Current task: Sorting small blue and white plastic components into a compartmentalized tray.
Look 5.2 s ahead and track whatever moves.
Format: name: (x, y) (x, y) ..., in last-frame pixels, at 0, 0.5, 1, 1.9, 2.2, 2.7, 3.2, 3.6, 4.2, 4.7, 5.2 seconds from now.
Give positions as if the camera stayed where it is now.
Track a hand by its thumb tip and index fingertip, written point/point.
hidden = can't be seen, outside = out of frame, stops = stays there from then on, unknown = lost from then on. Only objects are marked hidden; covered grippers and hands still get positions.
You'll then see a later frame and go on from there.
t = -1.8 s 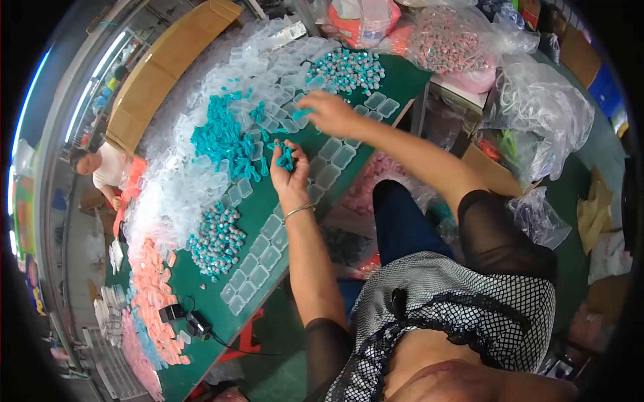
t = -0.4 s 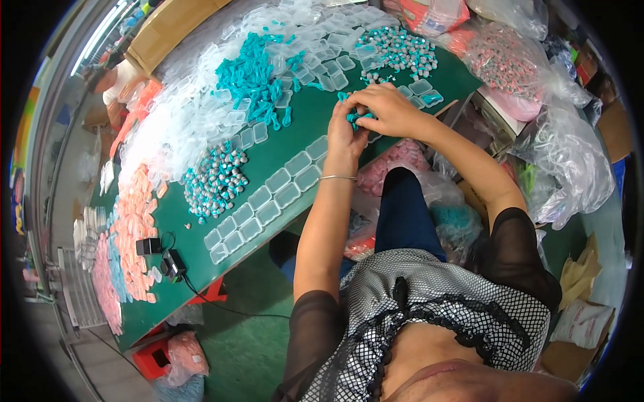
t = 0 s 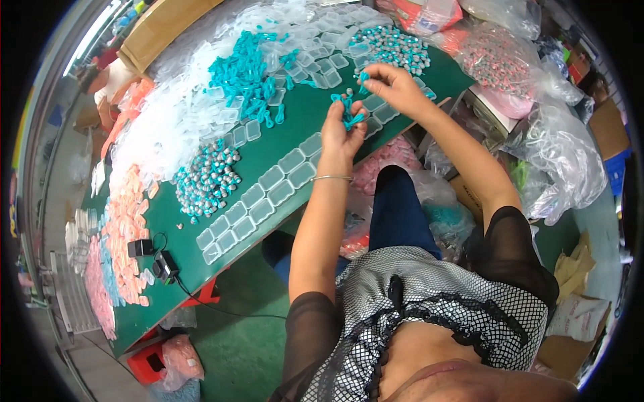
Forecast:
bunch of teal cords: (349, 113) (349, 116) (358, 119) (347, 131) (348, 132) (338, 144) (334, 147) (332, 143) (320, 154) (310, 153) (312, 152)
left hand: (332, 102)/(343, 97) (338, 104)/(346, 98) (351, 103)/(360, 102) (340, 114)/(350, 111) (338, 112)/(352, 110) (331, 118)/(340, 114) (326, 121)/(335, 118) (316, 121)/(326, 116) (311, 131)/(320, 127) (309, 140)/(298, 122) (303, 138)/(298, 125)
right hand: (366, 87)/(361, 79) (406, 101)/(402, 95) (383, 97)/(372, 87) (388, 108)/(385, 104) (389, 104)/(386, 99) (364, 111)/(358, 106) (373, 126)/(369, 122) (347, 136)/(343, 125) (334, 132)/(329, 129) (353, 122)/(348, 117) (354, 137)/(350, 133)

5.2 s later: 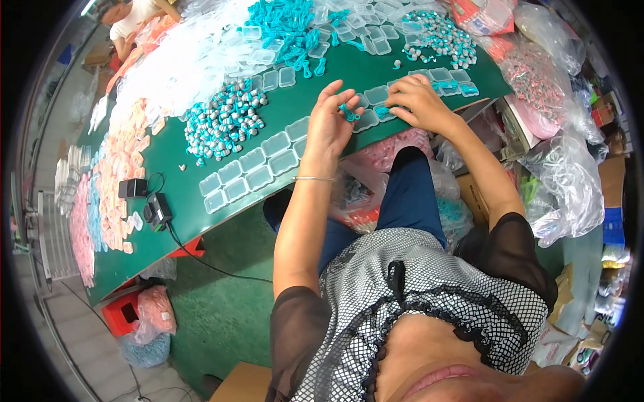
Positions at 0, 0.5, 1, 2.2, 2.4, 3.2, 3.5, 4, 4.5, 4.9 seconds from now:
bunch of teal cords: hidden hidden hidden hidden (289, 49) (269, 115) (279, 123) (287, 128) (289, 128) (280, 130)
coiled teal cord: hidden hidden hidden hidden hidden (298, 63) (331, 118) (331, 130) (334, 126) hidden
left hand: (345, 95)/(339, 82) (332, 87)/(332, 76) (337, 108)/(338, 99) (302, 58)/(294, 51) (297, 53)/(288, 47) (264, 113)/(264, 109) (270, 119)/(270, 114) (279, 125)/(279, 112) (284, 123)/(281, 114) (276, 126)/(268, 115)
right hand: (395, 108)/(392, 104) (360, 104)/(355, 98) (369, 120)/(364, 113) (374, 106)/(373, 103) (365, 96)/(363, 94) (309, 61)/(306, 58) (343, 119)/(343, 111) (344, 127)/(342, 124) (313, 136)/(306, 124) (297, 139)/(289, 118)

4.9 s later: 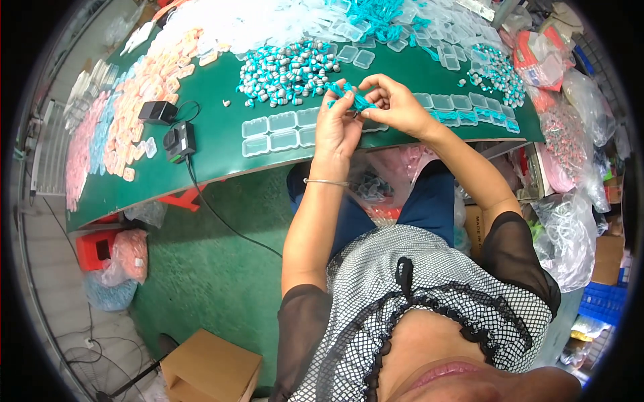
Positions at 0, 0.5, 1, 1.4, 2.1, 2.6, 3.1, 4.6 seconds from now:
bunch of teal cords: (349, 98) (323, 100) (330, 106) (315, 115) (301, 121) (307, 129) (271, 144) hidden
coiled teal cord: (366, 104) (372, 115) (366, 118) hidden hidden hidden hidden (367, 119)
coiled teal cord: hidden hidden hidden (335, 103) (338, 124) hidden hidden hidden
left hand: (349, 92)/(340, 80) (318, 92)/(310, 81) (326, 96)/(320, 87) (325, 104)/(322, 95) (296, 107)/(301, 98) (302, 111)/(303, 92) (265, 126)/(262, 115) (269, 143)/(255, 126)
right hand: (363, 112)/(361, 90) (377, 119)/(376, 111) (374, 117)/(372, 112) (342, 108)/(342, 100) (348, 124)/(346, 119) (311, 123)/(302, 112) (325, 129)/(318, 120) (285, 134)/(287, 127)

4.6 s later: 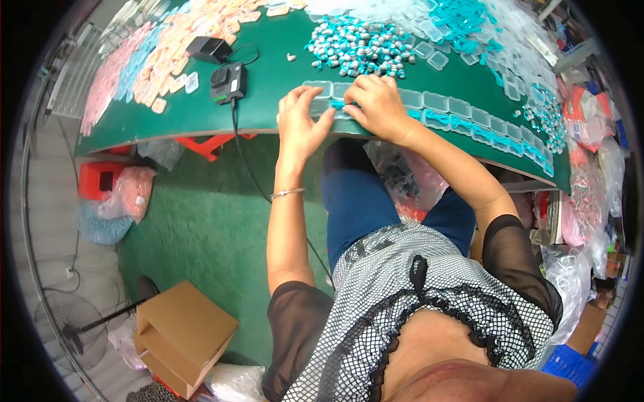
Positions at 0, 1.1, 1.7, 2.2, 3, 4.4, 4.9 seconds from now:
coiled teal cord: hidden (457, 55) (312, 103) (309, 107) (315, 107) stops
left hand: (327, 111)/(317, 91) (329, 126)/(320, 99) (322, 123)/(297, 80) (321, 117)/(299, 80) (296, 71)/(296, 66) (299, 96)/(299, 89) (302, 113)/(302, 109)
right hand: (346, 107)/(350, 101) (458, 58)/(459, 56) (323, 102)/(325, 98) (318, 103)/(319, 100) (450, 101)/(448, 99) (369, 107)/(369, 98) (318, 110)/(320, 107)

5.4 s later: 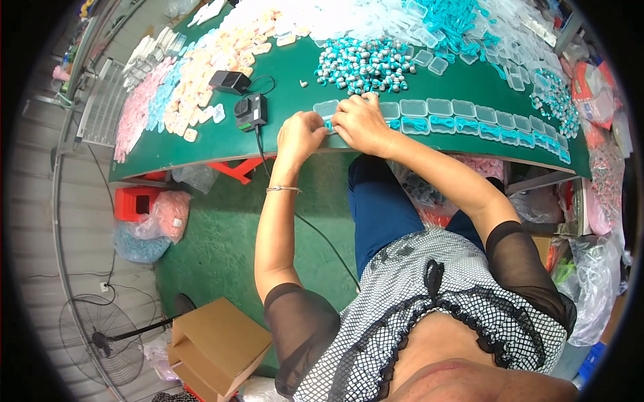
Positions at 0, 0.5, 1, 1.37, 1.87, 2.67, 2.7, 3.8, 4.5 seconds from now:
left hand: (324, 129)/(318, 125) (315, 78)/(317, 76) (311, 93)/(306, 88) (309, 98)/(305, 94) (343, 122)/(345, 114) (349, 129)/(349, 124) (349, 127)/(348, 122) (321, 90)/(319, 85) (327, 94)/(334, 87)
right hand: (336, 128)/(337, 125) (401, 121)/(399, 117) (535, 101)/(534, 95) (530, 103)/(527, 96) (397, 123)/(397, 119) (372, 126)/(371, 123) (375, 125)/(373, 122) (536, 103)/(535, 98) (512, 98)/(511, 94)

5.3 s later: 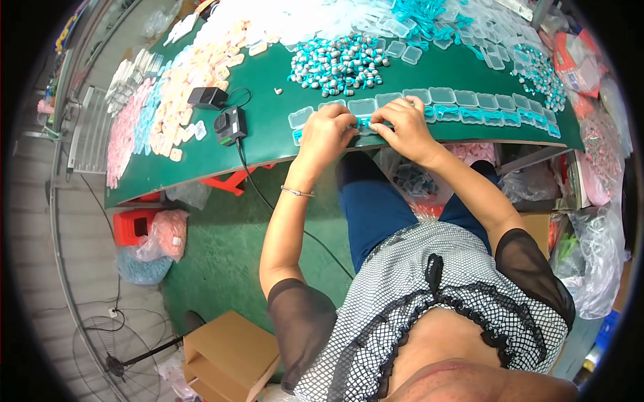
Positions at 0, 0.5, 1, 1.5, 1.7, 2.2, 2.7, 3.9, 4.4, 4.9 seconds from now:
left hand: (355, 133)/(353, 124) (356, 131)/(354, 126) (354, 124)/(351, 115) (333, 93)/(330, 88) (328, 92)/(324, 89) (321, 78)/(318, 72) (322, 77)/(318, 73) (380, 116)/(380, 106) (381, 120)/(383, 115) (379, 115)/(382, 113)
right hand: (375, 126)/(378, 124) (373, 126)/(377, 125) (378, 123)/(376, 119) (448, 108)/(447, 105) (480, 101)/(479, 99) (517, 89)/(519, 86) (499, 81)/(496, 74) (405, 119)/(405, 114) (399, 120)/(401, 118) (399, 116)/(399, 114)

